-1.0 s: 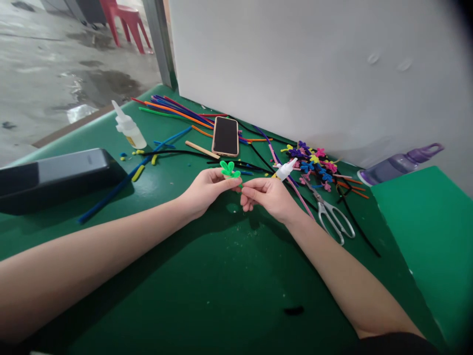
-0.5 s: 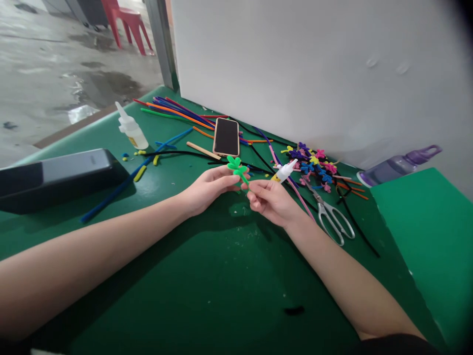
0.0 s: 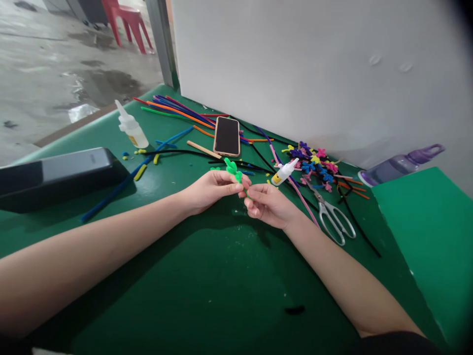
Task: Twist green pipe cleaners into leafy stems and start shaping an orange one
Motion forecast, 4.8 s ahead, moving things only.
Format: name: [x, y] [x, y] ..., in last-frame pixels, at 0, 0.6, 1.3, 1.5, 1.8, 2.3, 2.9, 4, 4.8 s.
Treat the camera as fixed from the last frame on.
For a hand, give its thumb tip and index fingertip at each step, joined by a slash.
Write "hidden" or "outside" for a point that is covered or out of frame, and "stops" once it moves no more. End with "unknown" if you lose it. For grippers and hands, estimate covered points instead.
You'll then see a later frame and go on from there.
green pipe cleaner leafy stem: [236, 174] [235, 170] [243, 166] [236, 171] [229, 170] [229, 171] [255, 177] [249, 183] [249, 182]
left hand: [243, 188]/[244, 193] [243, 183]/[243, 186] [244, 182]/[248, 185] [245, 189]/[250, 189] [244, 188]/[246, 185] [244, 184]/[245, 184] [251, 193]/[249, 202] stops
right hand: [248, 191]/[244, 198] [243, 188]/[241, 193] [246, 187]/[244, 197] [248, 188]/[248, 200] [246, 189]/[243, 196] [245, 190]/[246, 197] [253, 178]/[252, 174] [252, 178]/[253, 179] [248, 182]/[251, 191]

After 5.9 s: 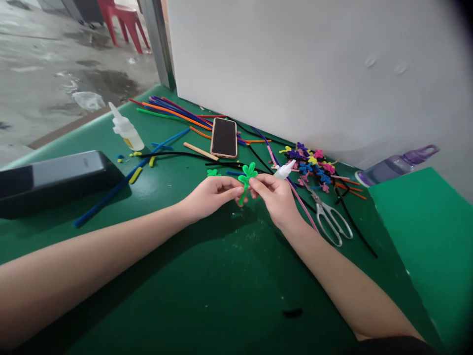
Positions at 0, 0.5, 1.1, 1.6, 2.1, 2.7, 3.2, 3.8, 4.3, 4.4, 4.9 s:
green pipe cleaner leafy stem: [246, 180] [248, 182] [251, 176] [254, 174] [250, 177] [253, 173] [243, 185] [240, 182] [237, 181] [238, 180] [235, 184]
left hand: [246, 189]/[246, 198] [247, 194]/[244, 201] [247, 196]/[246, 206] [249, 192]/[249, 202] [243, 198]/[241, 200] [247, 191]/[243, 200] [240, 178]/[237, 182] [235, 174]/[233, 176] [240, 179]/[238, 181] [240, 179]/[238, 182] [240, 183]/[238, 188]
right hand: [251, 180]/[250, 188] [246, 186]/[245, 185] [250, 178]/[250, 184] [251, 176]/[251, 180] [248, 181]/[249, 186] [252, 176]/[251, 182] [240, 190]/[239, 192] [250, 177]/[248, 191] [244, 183]/[242, 183] [245, 182]/[243, 180] [244, 187]/[240, 186]

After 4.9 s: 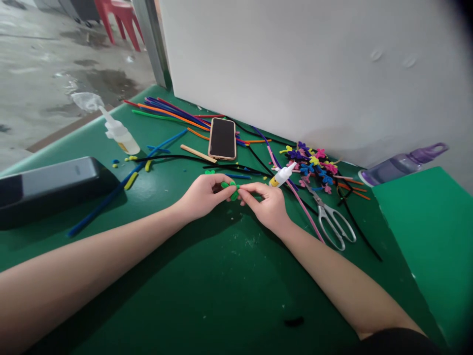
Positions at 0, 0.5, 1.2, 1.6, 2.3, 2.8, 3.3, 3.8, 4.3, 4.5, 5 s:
green pipe cleaner leafy stem: [233, 189] [243, 182] [243, 188] [245, 186] [244, 190] [246, 189] stops
left hand: [238, 188]/[236, 192] [239, 185]/[233, 178] [239, 192]/[239, 193] [243, 193]/[240, 184] [242, 191]/[239, 193] [242, 191]/[239, 196] [242, 189]/[239, 197] [243, 192]/[240, 191] [246, 200]/[242, 197] [245, 198]/[241, 196] [243, 197]/[235, 193]
right hand: [242, 192]/[238, 191] [249, 183]/[250, 183] [246, 187]/[245, 188] [248, 186]/[243, 190] [247, 193]/[242, 196] [248, 191]/[247, 197] [248, 191]/[246, 197] [252, 185]/[246, 192] [252, 186]/[245, 196] [252, 186]/[246, 198] [249, 188]/[248, 203]

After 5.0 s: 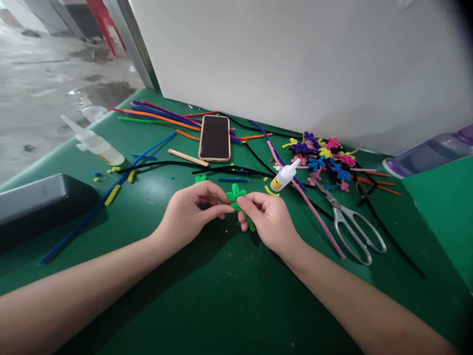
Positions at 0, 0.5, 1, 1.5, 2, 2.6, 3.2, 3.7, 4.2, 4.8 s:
green pipe cleaner leafy stem: [239, 201] [237, 201] [236, 201] [241, 200] [239, 202] [235, 199] [236, 196] [243, 190] [239, 183] [230, 193]
left hand: [234, 208]/[224, 203] [232, 207]/[223, 203] [231, 206]/[222, 203] [234, 206]/[229, 204] [234, 207]/[230, 211] [232, 203]/[228, 211] [228, 198]/[229, 203] [194, 168]/[201, 166] [208, 183]/[214, 181] [209, 183]/[218, 177]
right hand: [238, 198]/[239, 216] [237, 200]/[239, 216] [237, 201]/[240, 218] [245, 192]/[238, 208] [248, 190]/[235, 204] [237, 201]/[234, 203] [239, 199]/[239, 200] [250, 196]/[245, 179] [244, 203]/[236, 193] [243, 205]/[234, 198]

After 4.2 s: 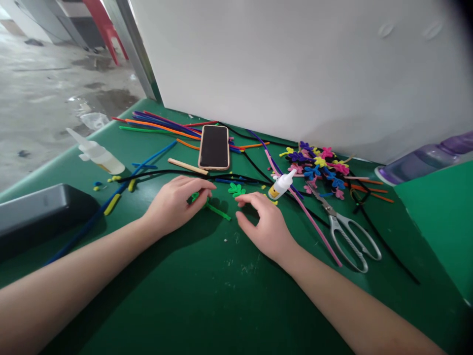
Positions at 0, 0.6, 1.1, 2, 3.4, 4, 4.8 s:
green pipe cleaner leafy stem: [238, 192] [230, 202] [225, 204] stops
long green pipe cleaner: [152, 131] [152, 131] [152, 131] [167, 131] [176, 139] [162, 44] [261, 220]
left hand: [208, 193]/[214, 190] [209, 192]/[218, 187] [188, 165]/[189, 154] [175, 139]/[167, 134] [185, 124]/[186, 120] [178, 58]/[161, 23] [223, 229]/[231, 225]
right hand: [243, 213]/[235, 203] [242, 214]/[234, 208] [241, 215]/[231, 209] [241, 216]/[231, 210] [242, 216]/[232, 211] [241, 216]/[232, 210] [256, 205]/[241, 195]

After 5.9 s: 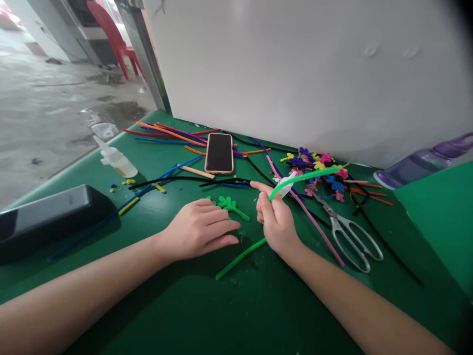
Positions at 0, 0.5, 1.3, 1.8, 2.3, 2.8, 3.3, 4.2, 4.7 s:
long green pipe cleaner: hidden [269, 219] [244, 216] [236, 223] [225, 209] [226, 209] [227, 210] [225, 211] [231, 218]
left hand: [236, 241]/[238, 227] [237, 240]/[235, 245] [227, 210]/[232, 205] [221, 203]/[224, 210] [211, 191]/[216, 196] [210, 191]/[215, 197] [212, 190]/[217, 194] [219, 196]/[228, 207] [217, 193]/[220, 212]

